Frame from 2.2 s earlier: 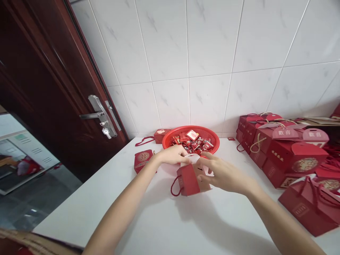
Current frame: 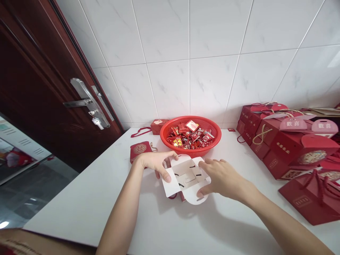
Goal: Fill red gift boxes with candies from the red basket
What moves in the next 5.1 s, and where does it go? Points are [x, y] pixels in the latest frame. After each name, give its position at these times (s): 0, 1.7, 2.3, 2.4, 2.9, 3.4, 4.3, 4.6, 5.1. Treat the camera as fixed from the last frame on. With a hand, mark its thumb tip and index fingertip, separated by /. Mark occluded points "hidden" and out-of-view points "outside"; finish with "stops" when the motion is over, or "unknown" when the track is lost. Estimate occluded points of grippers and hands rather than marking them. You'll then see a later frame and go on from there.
red gift box with red cord handles: [186, 181] [189, 173] stops
handful of red wrapped candies: hidden [199, 133] [193, 127] [191, 126] [191, 129] [192, 130] [199, 128] [204, 128] [204, 128]
right hand: [198, 193]/[203, 176] [198, 125]/[198, 128] [198, 122]/[198, 125] [195, 124]/[195, 126] [195, 129]/[196, 130] [193, 129]/[192, 127] [198, 125]/[200, 125] [200, 125]/[201, 124] [201, 125]/[200, 122]

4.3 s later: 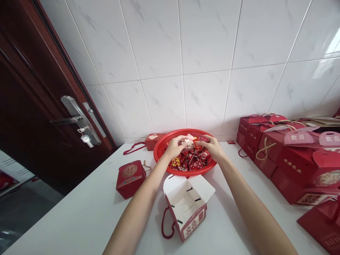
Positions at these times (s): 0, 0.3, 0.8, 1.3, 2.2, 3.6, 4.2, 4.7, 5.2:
red gift box with red cord handles: [186, 209] [186, 209] [186, 209] [186, 209] [186, 209] [186, 214] [181, 217] [183, 217] [185, 220]
handful of red wrapped candies: [197, 144] [203, 143] [203, 143] [199, 143] [199, 143] [187, 216] stops
left hand: [187, 144]/[190, 140] [183, 148]/[186, 152] [189, 161]/[194, 158] [194, 140]/[190, 144] [196, 143]/[195, 147] [170, 196]/[171, 188] [162, 212]/[172, 190] [165, 215]/[174, 191] unknown
right hand: [195, 141]/[198, 141] [198, 141]/[199, 140] [199, 141]/[197, 138] [196, 142]/[195, 140] [196, 142]/[196, 140] [187, 175]/[186, 183] [175, 187]/[182, 185] [191, 184]/[195, 179] [204, 222]/[199, 185]

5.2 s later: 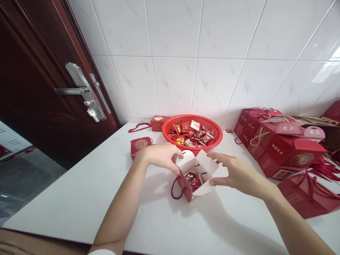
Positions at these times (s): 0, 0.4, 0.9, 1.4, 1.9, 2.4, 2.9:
red gift box with red cord handles: [194, 178] [195, 186] [201, 188] [203, 189] [198, 171] [202, 171] [202, 171]
right hand: [208, 180]/[204, 157] [202, 201]/[195, 176] [206, 180]/[204, 168] [215, 167]/[210, 163] [217, 164]/[217, 166] [207, 153]/[211, 156] [205, 154]/[211, 158]

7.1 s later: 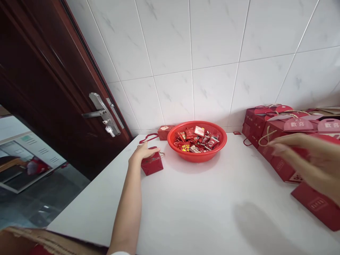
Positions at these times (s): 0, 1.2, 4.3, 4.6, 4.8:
red gift box with tan rope handles: [152, 162] [201, 177] [203, 185] [205, 190] [204, 184]
left hand: [161, 149]/[150, 142] [198, 184]/[207, 163] [203, 192]/[196, 162] [199, 200]/[194, 169] [202, 197]/[188, 177]

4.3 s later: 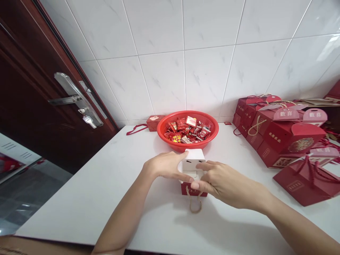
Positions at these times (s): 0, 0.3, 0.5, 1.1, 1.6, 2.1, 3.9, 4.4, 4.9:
left hand: [193, 183]/[187, 153] [190, 192]/[184, 160] [193, 188]/[179, 168] [186, 156]/[187, 153] [192, 146]/[197, 142] [186, 139]/[190, 137] [196, 135]/[195, 132] [196, 129]/[191, 127] [195, 123]/[193, 122]

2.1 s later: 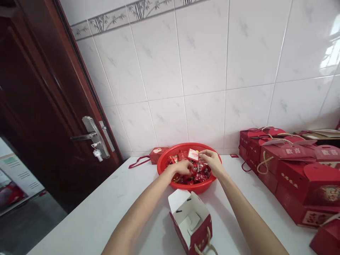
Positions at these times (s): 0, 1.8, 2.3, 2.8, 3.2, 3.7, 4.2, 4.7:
handful of red wrapped candies: [202, 161] [202, 160] [200, 159] [198, 159] [196, 157] [205, 155] stops
left hand: [189, 177]/[193, 175] [199, 173]/[199, 169] [199, 166]/[194, 163] [197, 159]/[195, 157] [199, 161]/[198, 150] [204, 177]/[209, 180] [195, 169]/[202, 164] [203, 184]/[204, 177]
right hand: [199, 155]/[199, 156] [200, 153]/[202, 152] [199, 151]/[202, 153] [198, 154]/[200, 156] [195, 157]/[197, 158] [205, 147]/[208, 151] stops

